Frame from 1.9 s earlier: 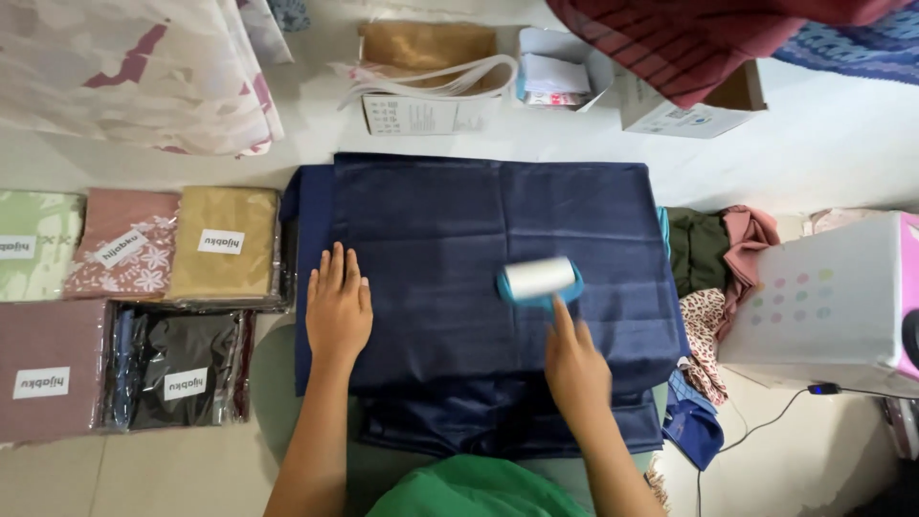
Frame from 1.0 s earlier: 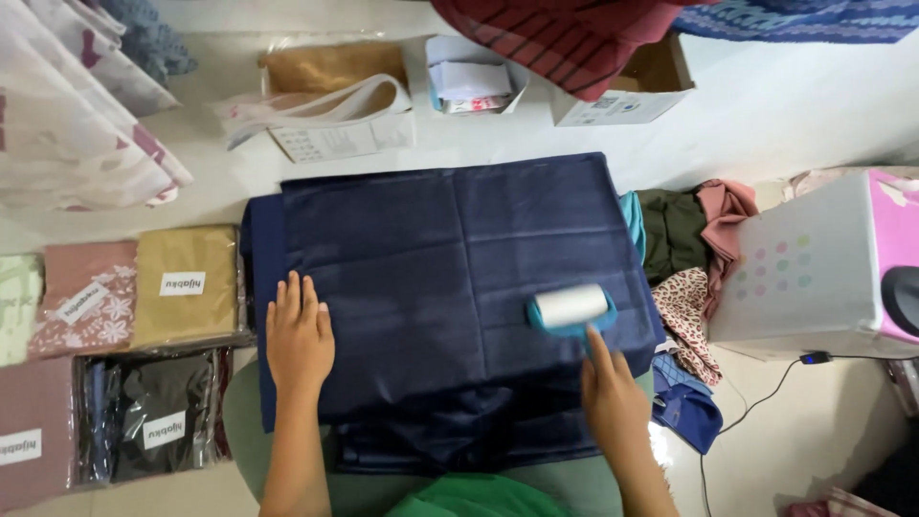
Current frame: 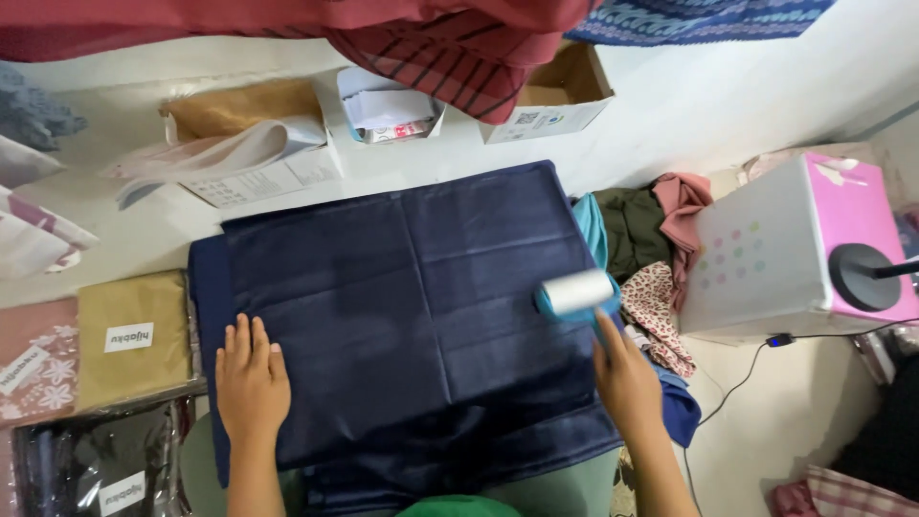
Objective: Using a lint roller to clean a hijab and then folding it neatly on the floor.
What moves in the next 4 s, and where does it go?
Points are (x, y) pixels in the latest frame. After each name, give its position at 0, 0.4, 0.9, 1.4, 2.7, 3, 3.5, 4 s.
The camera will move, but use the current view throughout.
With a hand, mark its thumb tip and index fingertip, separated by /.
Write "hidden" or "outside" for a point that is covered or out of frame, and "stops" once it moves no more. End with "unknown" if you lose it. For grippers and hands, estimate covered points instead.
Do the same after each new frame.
blue lint roller: (582, 303) (531, 175) (608, 324) (307, 394) (599, 93) (592, 105) stops
left hand: (273, 349)/(255, 323) (270, 348)/(252, 322) (277, 346)/(257, 320) (283, 354)/(274, 325) (290, 359)/(272, 328) (286, 359)/(265, 331) (203, 430)/(238, 442) (280, 443)/(267, 433)
right hand: (595, 349)/(601, 314) (543, 205)/(547, 180) (637, 371)/(631, 336) (350, 397)/(335, 383) (630, 151)/(638, 99) (625, 116)/(635, 81) (649, 327)/(645, 326) (628, 332)/(626, 328)

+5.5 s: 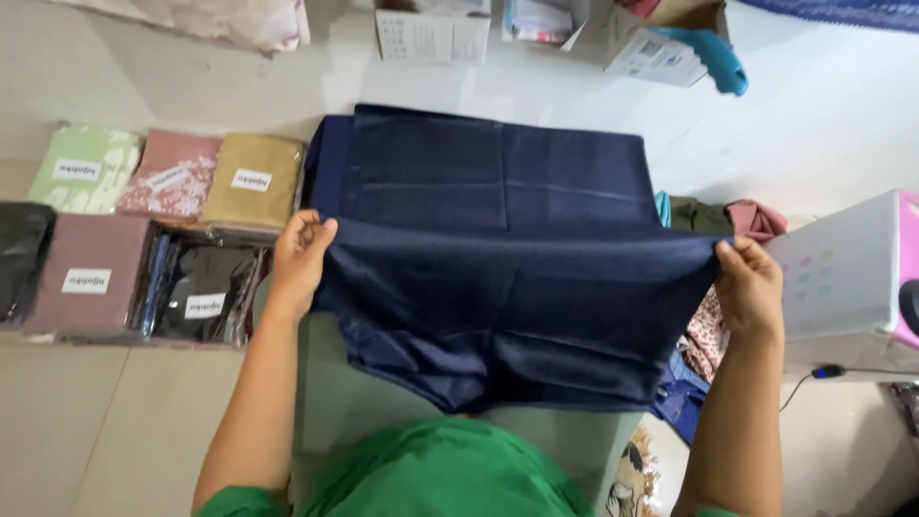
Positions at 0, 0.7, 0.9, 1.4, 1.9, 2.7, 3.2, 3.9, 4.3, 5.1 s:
blue lint roller: (707, 55) (707, 55) (707, 55) (707, 55) (704, 26) (406, 224) (397, 216) (400, 127) (474, 289) (485, 199)
navy satin hijab: (510, 266) (487, 248) (488, 256) (484, 263) (503, 245) stops
left hand: (329, 227)/(326, 225) (354, 124)/(339, 114) (359, 137)/(351, 131) (356, 139)/(344, 128) (377, 214)/(369, 193) (318, 215)/(314, 185) (348, 224)/(330, 183) (370, 236)/(355, 203) stops
right hand: (726, 247)/(728, 242) (645, 156)/(650, 158) (640, 163)/(645, 163) (657, 165)/(662, 163) (700, 34)/outside (430, 255)/(417, 233) (418, 250)/(405, 227) (405, 156)/(406, 133) (489, 342)/(484, 304) (491, 244)/(493, 219)

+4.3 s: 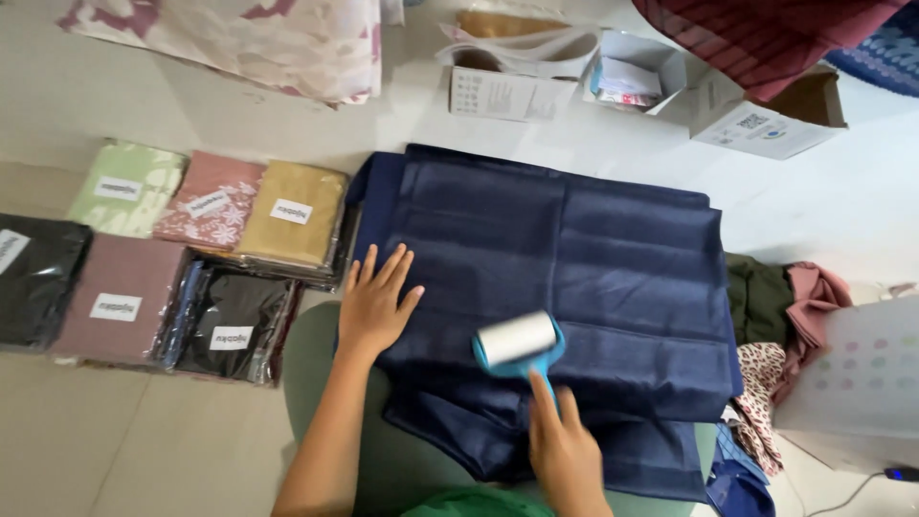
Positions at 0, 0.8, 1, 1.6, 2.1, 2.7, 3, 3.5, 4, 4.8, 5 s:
blue lint roller: (521, 353) (538, 257) (567, 354) (591, 193) (642, 382) (662, 236) (673, 375) (709, 223) (722, 360) (515, 313) (663, 345)
right hand: (536, 415)/(534, 376) (542, 306)/(546, 280) (570, 410)/(573, 381) (585, 226)/(594, 205) (649, 446)/(661, 406) (657, 278)/(670, 252) (676, 438)/(692, 399) (701, 256)/(716, 235) (719, 417)/(736, 385) (572, 329)/(544, 317) (728, 386)/(698, 347)

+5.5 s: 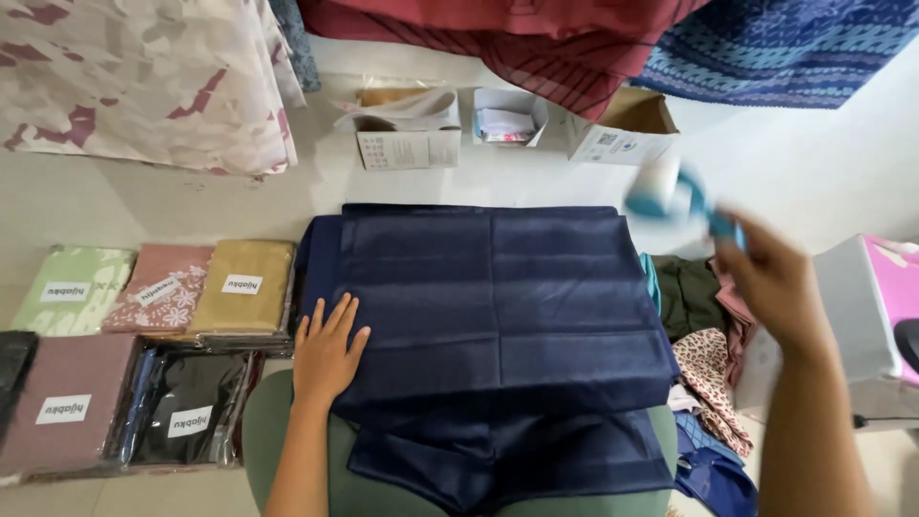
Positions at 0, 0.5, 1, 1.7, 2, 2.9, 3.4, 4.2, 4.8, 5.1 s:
blue lint roller: (678, 200) (641, 139) (641, 139) (641, 139) (641, 139) (641, 139) (641, 139) (645, 155) (360, 249) (368, 264)
navy satin hijab: (498, 342) (498, 342) (498, 342) (489, 333) (495, 336) (483, 313) (481, 315) (482, 302) stops
left hand: (367, 331)/(351, 301) (361, 330)/(346, 302) (289, 386)/(291, 394) (344, 408)/(329, 419) (332, 399)/(330, 397) (348, 222)/(335, 225) (340, 218)/(317, 209) (362, 304)/(344, 281) (330, 300)/(322, 274) (333, 302)/(324, 272)
right hand: (719, 246)/(722, 212) (714, 177)/(707, 157) (672, 386)/(668, 382) (663, 384)/(661, 380) (684, 370)/(684, 363) (619, 215)/(624, 219) (621, 217)/(637, 210) (650, 231)/(681, 192) (376, 275)/(376, 253) (385, 287)/(380, 266)

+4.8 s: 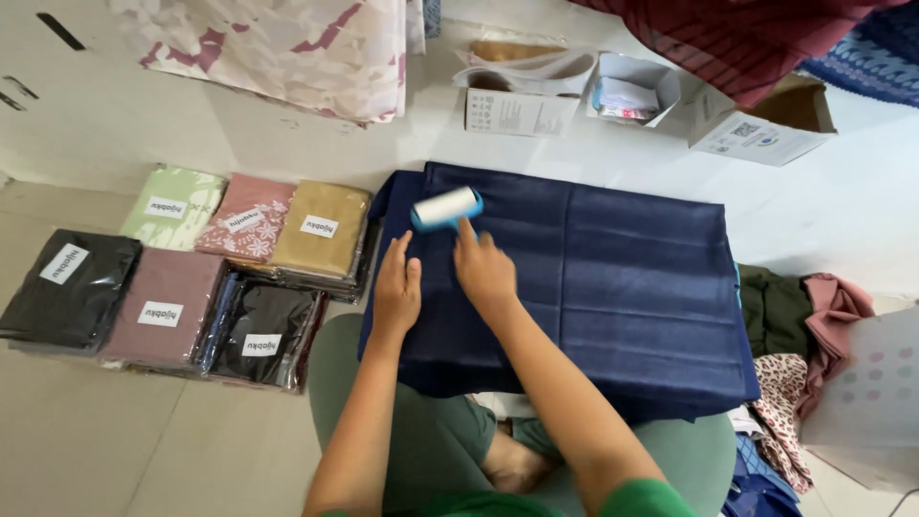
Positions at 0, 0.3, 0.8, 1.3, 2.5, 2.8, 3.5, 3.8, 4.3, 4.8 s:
blue lint roller: (449, 214) (458, 231) (552, 284) (550, 267) (653, 396) (674, 284) (703, 401) (719, 287) (724, 288) (647, 350)
left hand: (414, 261)/(409, 233) (419, 265)/(412, 232) (450, 283)/(434, 251) stops
right hand: (460, 243)/(464, 220) (470, 257)/(470, 235) (561, 331)/(571, 299) (555, 316)/(566, 284) (654, 456)/(666, 422) (673, 327)/(688, 301) (706, 467)/(727, 430) (719, 333)/(737, 309) (719, 336)/(737, 311) (671, 409)/(676, 372)

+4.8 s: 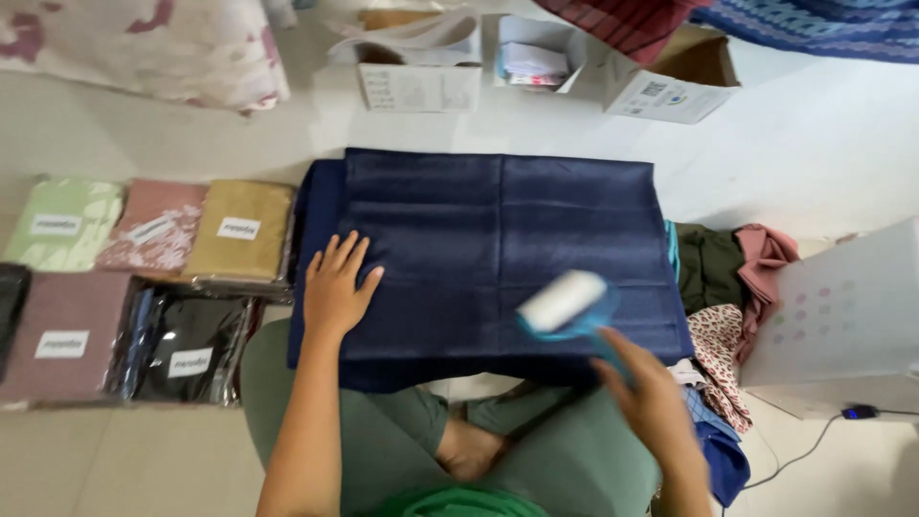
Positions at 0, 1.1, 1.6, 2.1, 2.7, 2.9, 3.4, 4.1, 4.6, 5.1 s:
blue lint roller: (572, 313) (703, 280) (706, 85) (698, 91) stops
navy satin hijab: (500, 266) (500, 266) (500, 266) (500, 266) (494, 262) (492, 263) (504, 278) (524, 197) (498, 245) (499, 251)
left hand: (380, 270)/(365, 241) (386, 270)/(368, 240) (385, 267)/(368, 239) (295, 277)/(290, 264) (335, 359)/(321, 362) (332, 367)/(318, 364) (314, 324)/(318, 324) (304, 181)/(303, 189) (333, 280)/(320, 279) (337, 272)/(323, 255)
right hand: (599, 368)/(600, 332) (750, 322)/(753, 283) (729, 113)/(752, 80) (717, 335)/(706, 352) (641, 364)/(645, 353) (646, 372)/(650, 373) (697, 344)/(690, 345) (751, 185)/(750, 194) (660, 289)/(670, 289) (711, 252)/(712, 245)

